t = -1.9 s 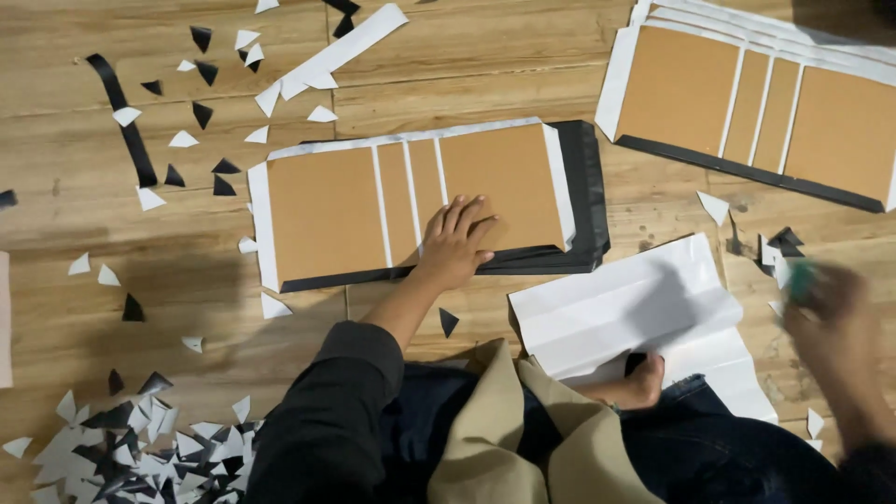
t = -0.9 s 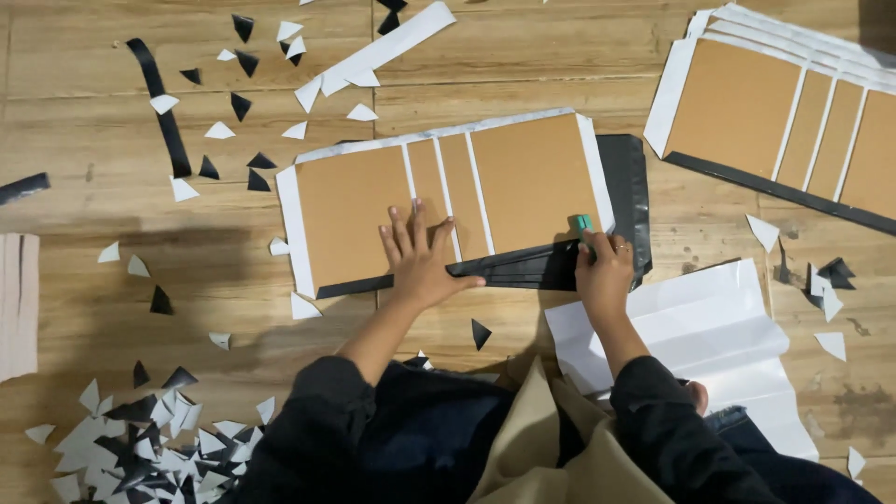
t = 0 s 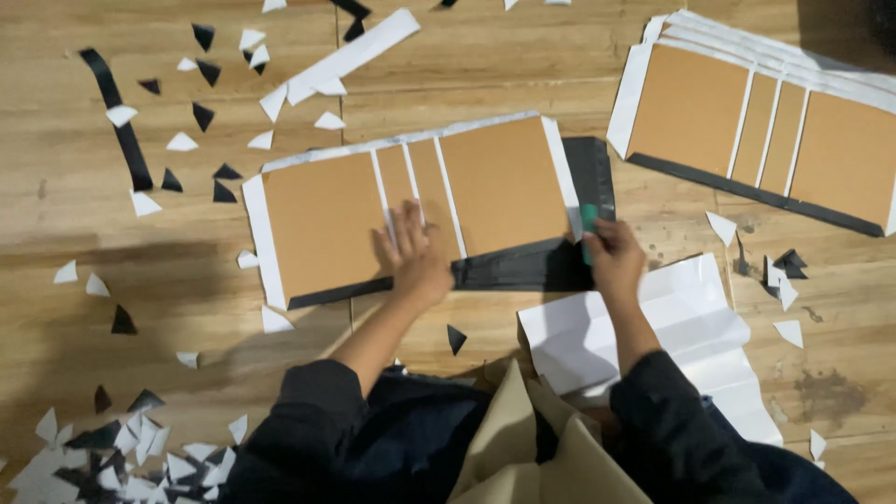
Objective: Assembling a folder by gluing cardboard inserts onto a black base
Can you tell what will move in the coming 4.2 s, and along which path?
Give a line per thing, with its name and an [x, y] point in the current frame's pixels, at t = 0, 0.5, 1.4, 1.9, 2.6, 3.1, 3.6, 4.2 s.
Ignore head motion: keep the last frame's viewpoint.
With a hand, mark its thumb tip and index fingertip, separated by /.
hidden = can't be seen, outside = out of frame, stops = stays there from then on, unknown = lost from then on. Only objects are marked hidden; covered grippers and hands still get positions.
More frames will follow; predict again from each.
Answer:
green plastic smoothing tool: [589, 228] [530, 258] [556, 230] [550, 249] [541, 233] [508, 246] [510, 246] [531, 236]
left hand: [458, 266]/[442, 230] [514, 257]/[500, 222] [541, 250]/[518, 224] [527, 241]/[523, 223] [492, 251]/[467, 212] [483, 243]/[475, 216] [506, 250]/[474, 214] [503, 247]/[475, 214]
right hand: [587, 237]/[596, 228] [533, 268]/[536, 263] [559, 242]/[562, 229] [561, 250]/[558, 245] [544, 241]/[545, 230] [514, 250]/[521, 245] [519, 249]/[520, 239] [531, 245]/[542, 248]

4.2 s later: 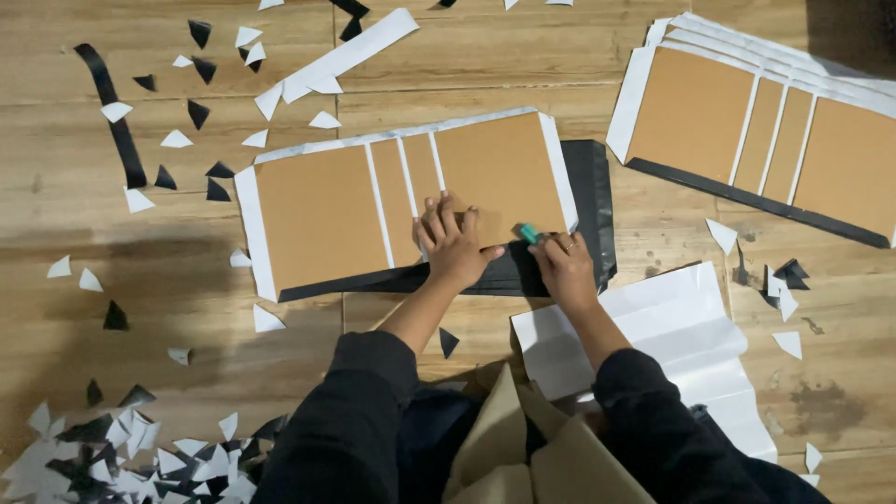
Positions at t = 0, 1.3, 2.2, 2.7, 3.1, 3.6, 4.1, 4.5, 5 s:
green plastic smoothing tool: [529, 235] [454, 250] [426, 262] [421, 247] [448, 265] [513, 261] [495, 248] [504, 227] [676, 257]
black folder cover with cardboard inserts: [406, 202] [413, 198] [415, 196] [415, 195] [417, 200] [413, 194] [422, 177] [420, 174] [416, 189]
left hand: [501, 246]/[473, 212] [427, 259]/[420, 227] [405, 257]/[399, 224] [403, 259]/[398, 230] [413, 261]/[401, 227] [434, 265]/[438, 232] [469, 240]/[449, 201] [452, 230]/[448, 201] [361, 271]/[376, 218]
right hand: [530, 244]/[540, 248] [452, 262]/[453, 253] [427, 273]/[424, 264] [421, 258]/[423, 247] [452, 273]/[450, 262] [508, 266]/[506, 254] [496, 253]/[499, 241] [504, 240]/[510, 229] [640, 238]/[654, 218]

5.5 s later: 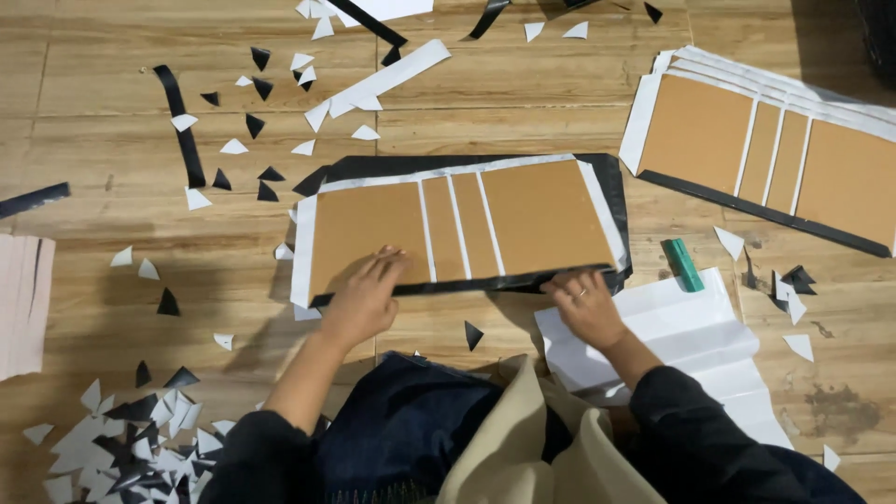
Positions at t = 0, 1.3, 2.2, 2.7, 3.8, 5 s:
black folder cover with cardboard inserts: [458, 228] [480, 188] [467, 199] [468, 211] [485, 213] [483, 219]
left hand: [390, 301]/[412, 264] [385, 176]/[382, 131] [393, 174]/[395, 124] [501, 262]/[501, 211] [502, 264]/[497, 211] unknown
right hand: [550, 292]/[553, 292] [587, 164]/[598, 142] [550, 169]/[558, 141] [541, 175]/[541, 141] [538, 145]/[561, 155] [539, 163]/[546, 161]

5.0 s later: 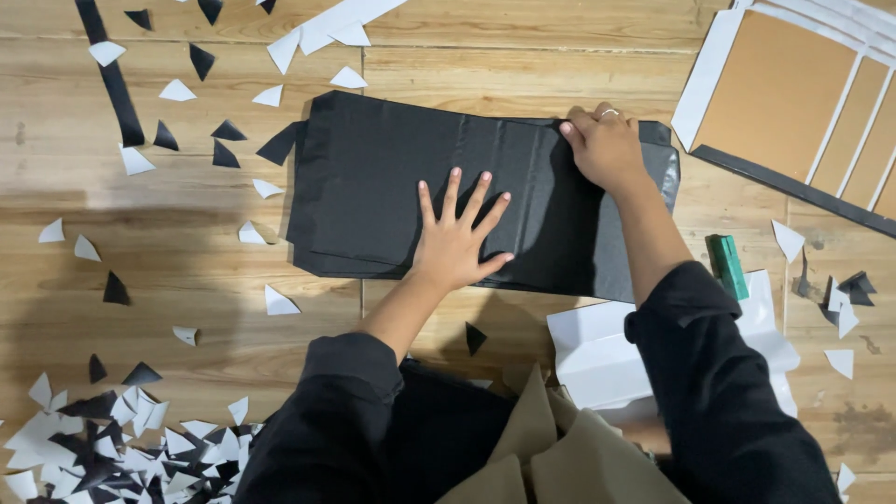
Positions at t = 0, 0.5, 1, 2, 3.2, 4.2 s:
green plastic smoothing tool: [727, 266] [727, 266] [729, 264] [738, 275] [738, 275] [543, 245]
right hand: [564, 128]/[572, 124] [606, 154]/[610, 146] [722, 269]/[747, 236] [599, 272]/[585, 247] [548, 303]/[534, 262] [553, 262]/[563, 234]

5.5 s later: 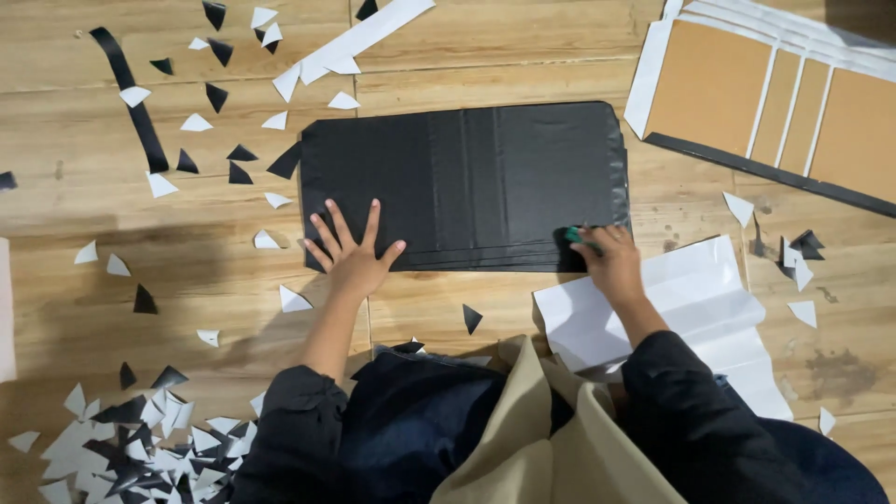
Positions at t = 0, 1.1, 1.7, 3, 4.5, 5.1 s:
green plastic smoothing tool: [580, 238] [691, 244] stops
black folder cover with cardboard inserts: [790, 112] [808, 100] [765, 133] [471, 209] [457, 165] [457, 166]
left hand: [401, 239]/[375, 201] [407, 239]/[378, 202] [406, 241]/[378, 202] [350, 227]/[389, 204] [352, 169]/[367, 98] [430, 229]/[403, 176]
right hand: [573, 245]/[579, 239] [681, 141]/[677, 113] [701, 118]/[699, 88] [589, 209]/[561, 198] [505, 157]/[501, 87] [538, 192]/[548, 156]

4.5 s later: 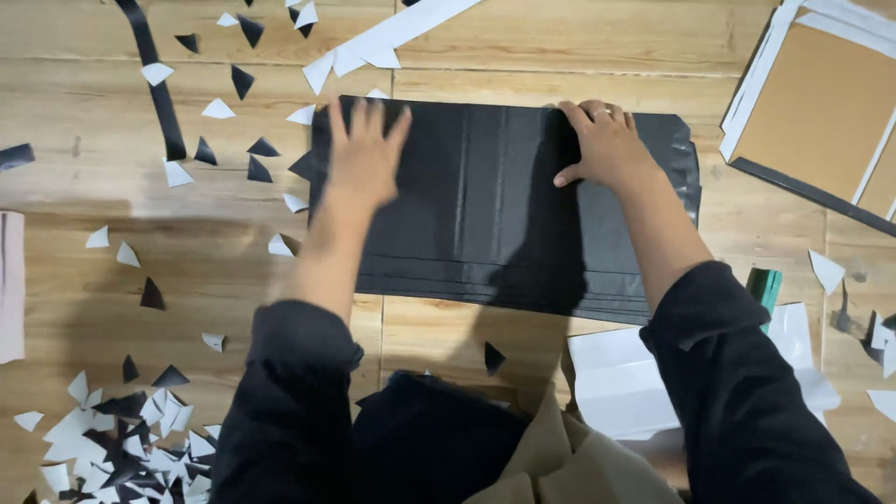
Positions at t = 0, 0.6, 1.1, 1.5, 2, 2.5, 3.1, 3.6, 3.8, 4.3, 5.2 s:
green plastic smoothing tool: [763, 294] [763, 294] [761, 263] [470, 275] [598, 273] [623, 261] [595, 256] [540, 272] [721, 329] [771, 348] [771, 348]
black folder cover with cardboard inserts: [854, 119] [854, 119] [854, 119] [854, 119] [854, 119] [854, 119] [854, 119] [854, 119] [854, 119] outside [593, 323]
left hand: [385, 182]/[410, 107] [463, 262]/[440, 200] [459, 259]/[423, 195] [453, 259]/[426, 200] [450, 262]/[428, 201] [453, 262]/[429, 201] [413, 236]/[427, 209] [446, 238]/[434, 205] [457, 262]/[425, 206] [461, 264]/[423, 204] [452, 322]/[486, 287]
right hand: [556, 185]/[563, 105] [590, 231]/[608, 192] [729, 279]/[761, 258] [492, 278]/[481, 268] [614, 285]/[605, 267] [617, 278]/[627, 265] [585, 266]/[595, 254] [543, 286]/[535, 272] [700, 318]/[710, 291] [813, 188]/[820, 148] [479, 351]/[471, 335]

